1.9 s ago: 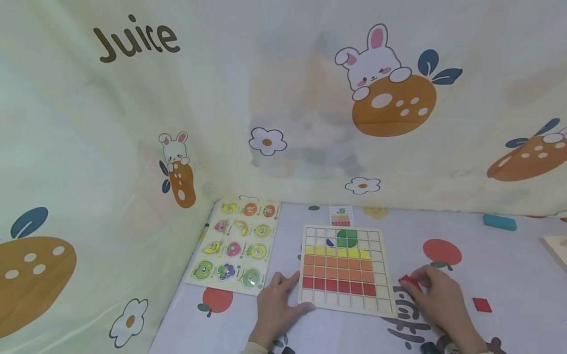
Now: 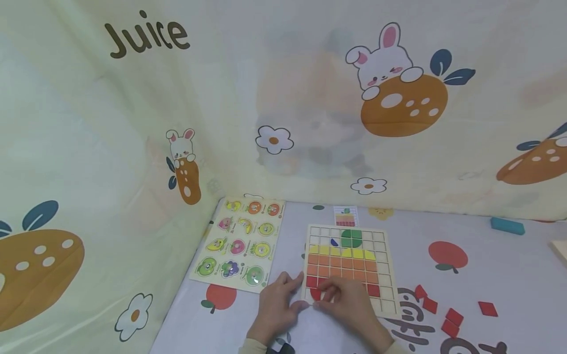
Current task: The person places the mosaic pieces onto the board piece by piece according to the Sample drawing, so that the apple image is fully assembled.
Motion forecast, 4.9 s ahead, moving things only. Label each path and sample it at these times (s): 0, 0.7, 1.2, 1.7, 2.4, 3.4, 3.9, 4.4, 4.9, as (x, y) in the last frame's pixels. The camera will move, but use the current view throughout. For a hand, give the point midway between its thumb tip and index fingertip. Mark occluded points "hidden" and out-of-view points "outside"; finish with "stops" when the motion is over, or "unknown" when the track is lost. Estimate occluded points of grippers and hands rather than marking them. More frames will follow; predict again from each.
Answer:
red square mosaic piece: (450, 328) (450, 328) (450, 328) (450, 328) hidden (432, 310) (429, 293) (373, 280) (324, 292)
right hand: (324, 293) (321, 292) (319, 289) (383, 280) (440, 311) (435, 312) (429, 289) (377, 276) (333, 291)

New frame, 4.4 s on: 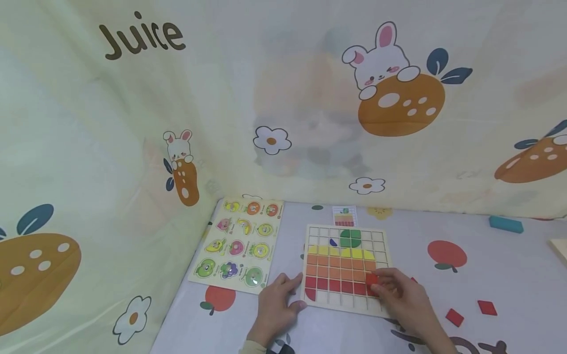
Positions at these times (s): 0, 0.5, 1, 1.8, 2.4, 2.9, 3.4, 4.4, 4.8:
red square mosaic piece: (372, 280) (323, 292) stops
red square mosaic piece: (423, 299) (423, 299) (423, 299) (423, 299) (420, 294) (423, 287) (384, 283) (335, 296) (334, 295)
right hand: (376, 276) (332, 291) (329, 293) (414, 284) (418, 290) (419, 280) (385, 277) (339, 291) (343, 292)

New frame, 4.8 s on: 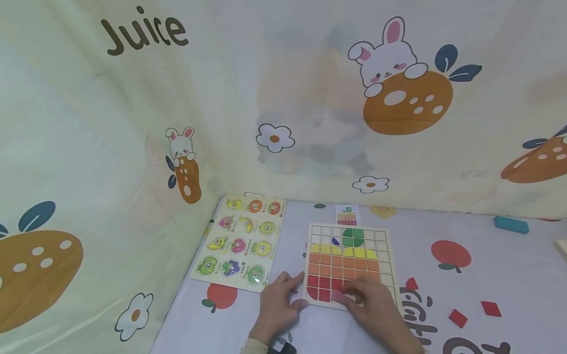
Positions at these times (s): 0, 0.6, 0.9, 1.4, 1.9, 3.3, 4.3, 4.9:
red square mosaic piece: (458, 318) (458, 318) (458, 318) (458, 318) (458, 318) (454, 312) (361, 302) (352, 298)
right hand: (346, 291) (341, 292) (341, 294) (338, 293) (338, 293) (449, 310) (363, 300) (357, 296)

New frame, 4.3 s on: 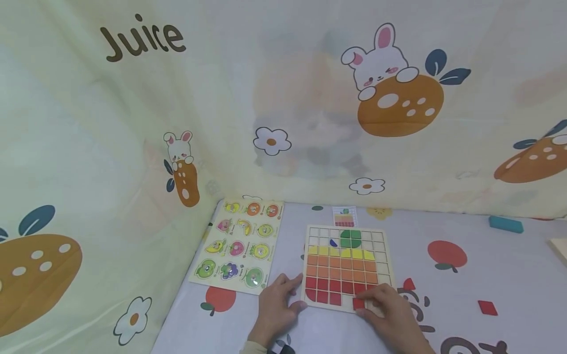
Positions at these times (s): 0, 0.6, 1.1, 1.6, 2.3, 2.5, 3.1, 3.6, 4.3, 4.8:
red square mosaic piece: (359, 303) (350, 299) stops
red square mosaic piece: (487, 308) (487, 308) (487, 308) (487, 308) (486, 307) (487, 310) (478, 298) (418, 290) (369, 299) (362, 301)
right hand: (361, 300) (355, 297) (353, 297) (407, 281) (486, 311) (488, 314) (475, 290) (422, 284) (373, 294) (368, 299)

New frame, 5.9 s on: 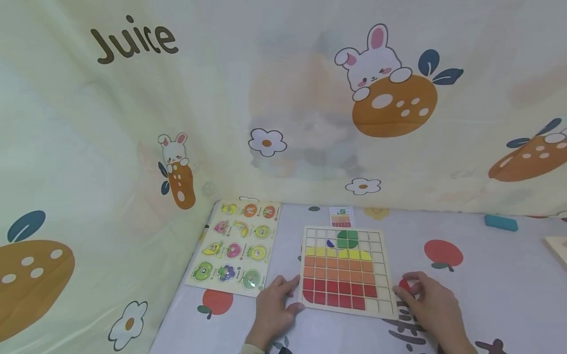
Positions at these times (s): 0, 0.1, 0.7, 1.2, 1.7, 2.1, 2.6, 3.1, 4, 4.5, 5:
red quarter-circle mosaic piece: (405, 284) (405, 285) (404, 287) (404, 288) (380, 299) (371, 304) stops
right hand: (406, 280) (407, 281) (418, 286) (408, 279) (384, 293) (379, 298) (376, 294) (379, 292) stops

